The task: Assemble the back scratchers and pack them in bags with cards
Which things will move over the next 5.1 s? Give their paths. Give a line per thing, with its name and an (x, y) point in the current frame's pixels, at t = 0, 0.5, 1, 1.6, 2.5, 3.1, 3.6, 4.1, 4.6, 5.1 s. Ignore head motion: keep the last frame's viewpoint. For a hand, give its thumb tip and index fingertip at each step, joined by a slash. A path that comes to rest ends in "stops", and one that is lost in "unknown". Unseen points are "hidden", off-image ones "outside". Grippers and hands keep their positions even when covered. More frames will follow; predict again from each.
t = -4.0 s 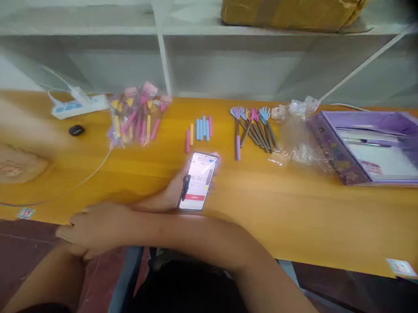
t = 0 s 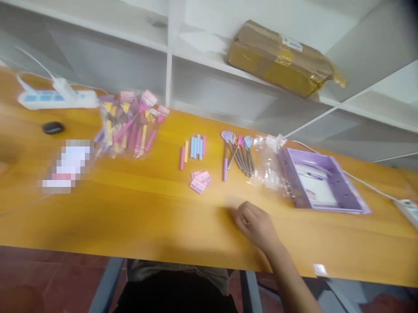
purple-claw metal back scratcher: (226, 150) (226, 150) (226, 150) (226, 150) (263, 166) (278, 254) outside (244, 272) outside (217, 276)
purple handle grip: (225, 170) (225, 170) (225, 170) (224, 170) (223, 172) (211, 226) (203, 272) (205, 270) (208, 268) (210, 265)
right hand: (240, 213)/(244, 224) (255, 223)/(261, 235) (263, 180)/(265, 179) (258, 160)/(260, 157) (254, 160)/(244, 172) (257, 237)/(256, 256) outside (211, 301)/(214, 279) (209, 284)/(240, 309) (215, 292)/(229, 304)

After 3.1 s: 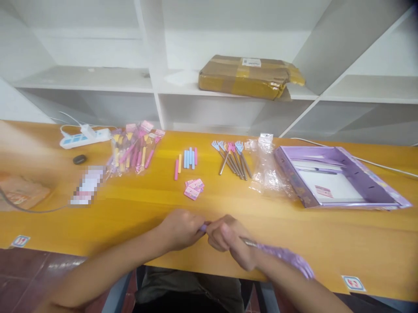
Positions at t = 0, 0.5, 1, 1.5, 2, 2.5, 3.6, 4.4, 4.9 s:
purple-claw metal back scratcher: (258, 246) (251, 306) (232, 270) (225, 305) (204, 273) (247, 253) (196, 268) (275, 142) (248, 148)
purple handle grip: (203, 229) (194, 273) (195, 270) (196, 267) (198, 264) hidden (189, 251) (180, 188) (177, 167)
left hand: (205, 226)/(197, 228) (192, 268)/(188, 269) (187, 254)/(187, 260) (196, 227)/(186, 244) (199, 237)/(190, 247) (197, 211)/(193, 223) (191, 228)/(180, 239) (171, 171)/(168, 158) (181, 179)/(181, 162)
right hand: (221, 223)/(232, 247) (221, 303)/(235, 301) (189, 290)/(200, 275) (188, 273)/(215, 296) (201, 289)/(216, 303) (199, 226)/(211, 244) (192, 293)/(209, 298) (249, 149)/(255, 153) (244, 151)/(246, 156)

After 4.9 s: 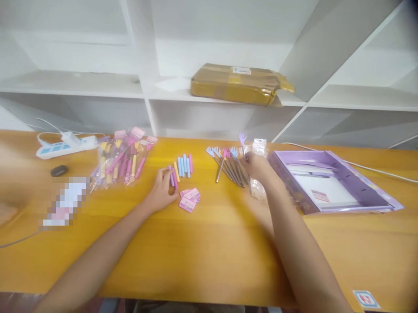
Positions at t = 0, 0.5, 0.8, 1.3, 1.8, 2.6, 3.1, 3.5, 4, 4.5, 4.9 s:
purple-claw metal back scratcher: (244, 155) (243, 180) stops
purple handle grip: (172, 177) (180, 175) (187, 166) stops
clear plastic bag: hidden hidden hidden hidden hidden (163, 243) (161, 249) (162, 251) (161, 253) (162, 253) (164, 250)
pink label card: hidden hidden hidden hidden hidden (201, 203) (199, 208) (201, 213) (201, 212) (202, 210) (204, 209)
left hand: (176, 190)/(176, 171) (183, 187)/(186, 168) (180, 174)/(187, 156) (128, 158)/(121, 150) (141, 166)/(140, 162) (195, 229)/(199, 210) (195, 238)/(203, 211) (194, 236)/(201, 209) (194, 235)/(199, 208) (193, 235)/(199, 209) (195, 233)/(201, 218)
right hand: (240, 158)/(243, 162) (234, 162)/(238, 166) (240, 171)/(242, 178) (229, 199)/(231, 207) (229, 195)/(230, 198) (195, 207)/(196, 202) (201, 214)/(202, 211) (203, 205)/(210, 203) (210, 207)/(205, 210) (212, 201)/(209, 204) (204, 203)/(206, 208)

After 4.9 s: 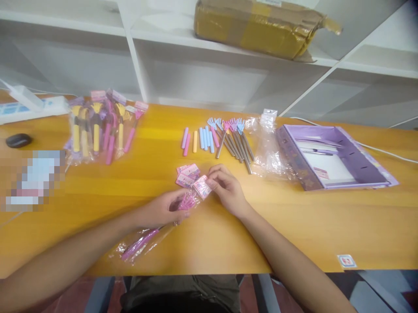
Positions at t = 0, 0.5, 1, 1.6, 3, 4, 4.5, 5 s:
pink-claw metal back scratcher: (173, 217) (168, 227) (231, 192) (219, 191) (209, 222) (191, 263) (199, 254) hidden
pink handle grip: (140, 244) (130, 245) (197, 202) (191, 208) (186, 204) (179, 214) (125, 145) (147, 150)
clear plastic bag: (158, 230) (164, 227) (232, 179) (242, 167) (269, 154) stops
pink label card: (202, 186) (187, 178) stops
left hand: (194, 212)/(199, 196) (192, 226)/(191, 222) (190, 222)/(194, 219) (192, 218)/(193, 223) (180, 202)/(181, 202) (186, 203)/(170, 206) (128, 149)/(129, 151) (145, 155)/(146, 142)
right hand: (205, 180)/(206, 186) (218, 164)/(209, 166) (254, 161)/(244, 174) (266, 157)/(252, 159) unknown

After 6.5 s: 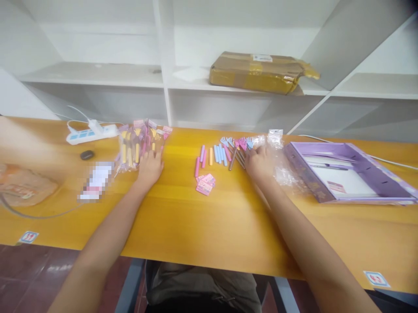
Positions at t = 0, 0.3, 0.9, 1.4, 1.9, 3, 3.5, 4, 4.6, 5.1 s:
pink-claw metal back scratcher: (163, 142) (175, 159) (186, 181) (190, 205) (192, 204) (246, 188) (218, 194) (221, 194) (223, 217) (228, 234)
pink handle grip: hidden hidden (169, 209) (168, 219) (167, 216) (215, 200) (200, 200) (205, 200) (205, 210) (205, 215)
clear plastic bag: (162, 145) (173, 164) (180, 190) (184, 208) (187, 206) (250, 185) (273, 154) (279, 158) (281, 167) (281, 167)
pink label card: (167, 130) (180, 145) (198, 158) (211, 183) (216, 188) (206, 181) stops
left hand: (162, 162)/(162, 151) (170, 169)/(165, 164) (188, 188)/(191, 179) (200, 211)/(206, 195) (194, 214)/(206, 196) (199, 217)/(198, 223) (203, 212)/(200, 217) (202, 205)/(199, 212) (200, 211)/(198, 210) (203, 209)/(196, 214)

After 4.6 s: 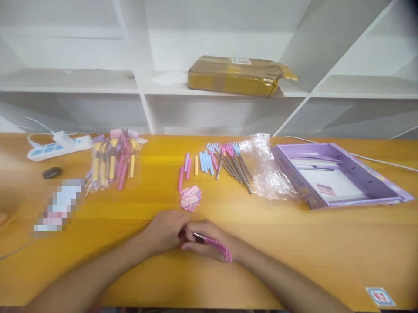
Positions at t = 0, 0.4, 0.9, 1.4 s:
pink-claw metal back scratcher: (209, 241) (215, 263) (221, 272) (234, 185)
pink handle grip: (187, 235) (189, 240) (142, 190) hidden
left hand: (185, 231)/(182, 231) (189, 229)/(180, 236) (145, 190)/(138, 197) (158, 187)/(159, 171)
right hand: (184, 250)/(198, 244) (197, 257)/(208, 259) (205, 276)/(229, 278) (232, 179)/(219, 180)

